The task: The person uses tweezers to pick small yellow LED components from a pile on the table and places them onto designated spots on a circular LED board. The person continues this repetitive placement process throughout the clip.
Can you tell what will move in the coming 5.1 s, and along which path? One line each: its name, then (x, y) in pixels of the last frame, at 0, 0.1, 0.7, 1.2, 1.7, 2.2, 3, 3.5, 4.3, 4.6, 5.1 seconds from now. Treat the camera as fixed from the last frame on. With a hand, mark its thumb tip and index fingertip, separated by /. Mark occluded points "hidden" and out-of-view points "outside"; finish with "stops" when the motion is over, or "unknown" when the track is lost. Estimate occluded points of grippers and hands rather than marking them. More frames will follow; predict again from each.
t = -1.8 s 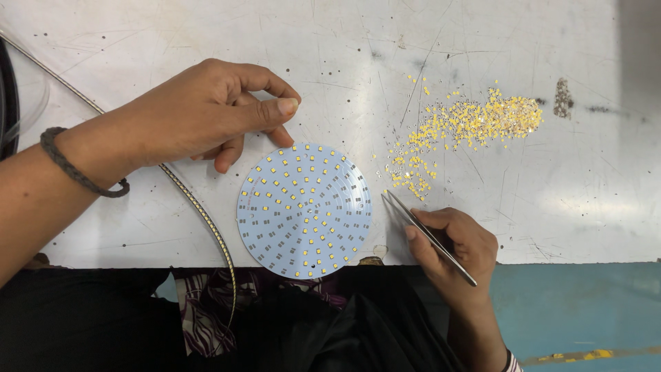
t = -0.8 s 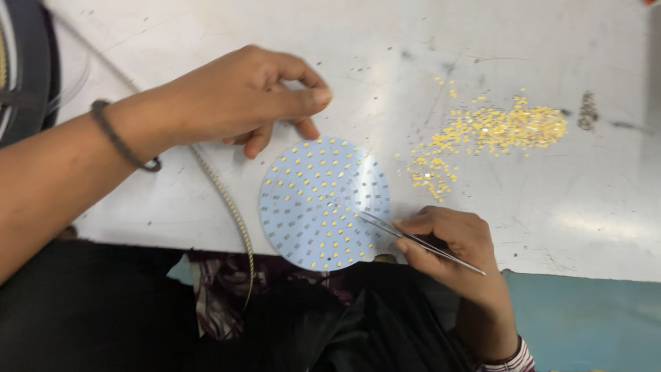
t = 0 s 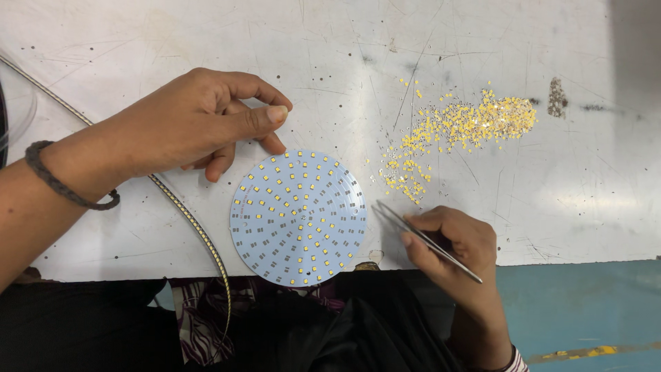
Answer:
metal tweezers: (430, 243) (432, 245) (440, 236) (411, 247) (470, 219) (449, 242) (425, 247) (436, 246) (445, 233) (442, 232) (439, 246)
right hand: (405, 233)/(415, 224) (405, 238)/(416, 228) (419, 223)/(427, 214) (386, 249)/(392, 238) (447, 198)/(449, 193) (424, 227)/(433, 224) (400, 249)/(405, 236) (405, 245)/(413, 233) (417, 228)/(427, 217) (416, 228)/(427, 216) (411, 241)/(421, 234)

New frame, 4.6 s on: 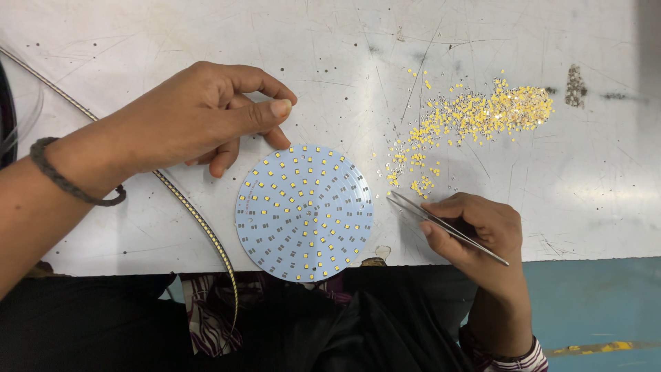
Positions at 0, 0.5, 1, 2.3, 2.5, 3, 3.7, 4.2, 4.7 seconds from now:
metal tweezers: (449, 228) (446, 242) (433, 247) (453, 232) (450, 234) (449, 237) (449, 240) (445, 237) (430, 270)
right hand: (422, 224)/(433, 212) (417, 237)/(428, 230) (406, 249)/(413, 236) (429, 219)/(434, 212) (425, 220)/(434, 215) (422, 231)/(428, 223) (421, 233)/(431, 226) (419, 233)/(430, 223) (402, 262)/(414, 255)

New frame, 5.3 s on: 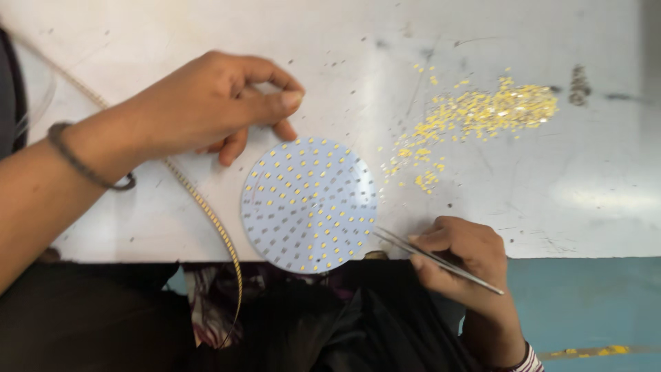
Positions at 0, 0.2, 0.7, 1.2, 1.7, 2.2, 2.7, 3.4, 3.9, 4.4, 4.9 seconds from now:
metal tweezers: (439, 261) (470, 232) (456, 236) (458, 237) (412, 277) (482, 237) (454, 252) (454, 251) (397, 274) (425, 271) (434, 255)
right hand: (411, 254)/(423, 247) (444, 217)/(451, 212) (430, 223)/(443, 215) (433, 226)/(443, 217) (385, 262)/(401, 256) (462, 210)/(479, 211) (430, 235)/(447, 231) (428, 237)/(443, 230) (372, 259)/(385, 251) (398, 251)/(413, 246) (409, 240)/(427, 233)

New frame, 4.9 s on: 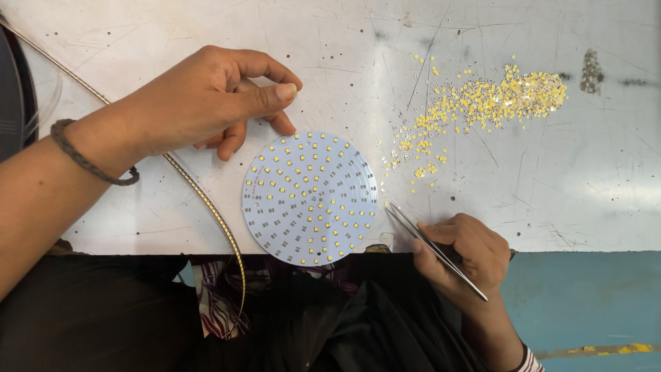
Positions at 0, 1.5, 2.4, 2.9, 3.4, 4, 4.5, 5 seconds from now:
metal tweezers: (437, 252) (455, 286) (406, 276) (416, 267) (436, 266) (431, 266) (462, 238) (444, 232)
round pale blue LED board: (310, 199) (310, 199) (310, 199) (310, 199) (310, 199) (305, 179) (302, 189) (302, 189)
left hand: (287, 93)/(293, 96) (273, 79)/(279, 74) (275, 90)/(278, 82) (274, 91)/(276, 86) (269, 88)/(275, 86) (259, 44)/(273, 54) (251, 55)/(281, 65) (246, 59)/(277, 68)
right hand: (411, 236)/(429, 230) (448, 293)/(441, 282) (384, 258)/(400, 255) (393, 253)/(405, 246) (412, 256)/(418, 247) (429, 268)/(420, 264) (439, 220)/(446, 214) (423, 214)/(437, 208)

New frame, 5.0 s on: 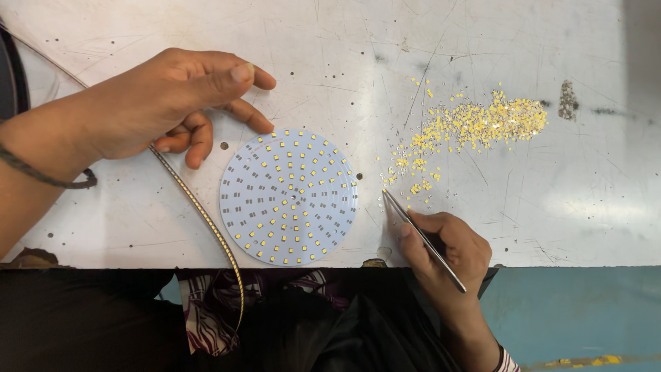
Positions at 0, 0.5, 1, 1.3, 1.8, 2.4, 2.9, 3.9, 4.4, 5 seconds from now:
metal tweezers: (424, 241) (363, 275) (449, 242) (429, 228) (415, 235) (369, 251) (375, 242) (380, 242) (363, 235) (439, 217)
left hand: (240, 70)/(268, 82) (242, 83)/(258, 96) (255, 65)/(272, 87) (251, 70)/(268, 83) (265, 79)/(276, 94) (265, 90)/(274, 98) (260, 91)/(271, 95) (271, 99)/(278, 97) (268, 99)/(276, 105) (276, 99)/(288, 95)
right hand: (404, 223)/(417, 217) (341, 256)/(358, 256) (423, 207)/(434, 210) (409, 212)/(421, 208) (393, 221)/(406, 214) (345, 245)/(357, 235) (352, 239)/(357, 225) (357, 237)/(364, 223) (337, 237)/(343, 221) (414, 199)/(423, 196)

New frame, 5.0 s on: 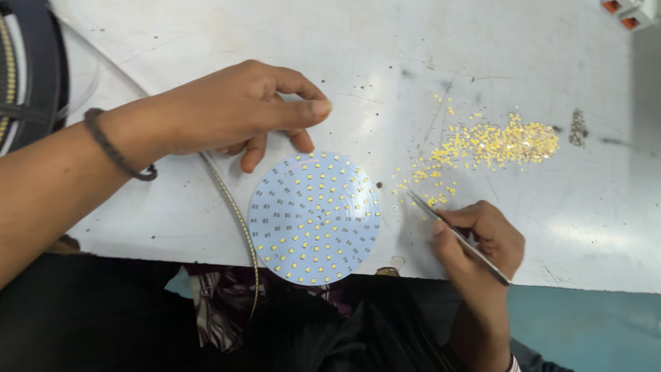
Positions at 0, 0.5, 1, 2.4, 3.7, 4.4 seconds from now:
metal tweezers: (459, 237) (439, 236) (437, 239) (404, 232) (458, 248) (457, 244)
right hand: (435, 218)/(444, 214) (414, 221)/(425, 213) (411, 227)/(424, 219) (379, 243)/(378, 222) (428, 234)/(445, 229) (430, 231)/(443, 227)

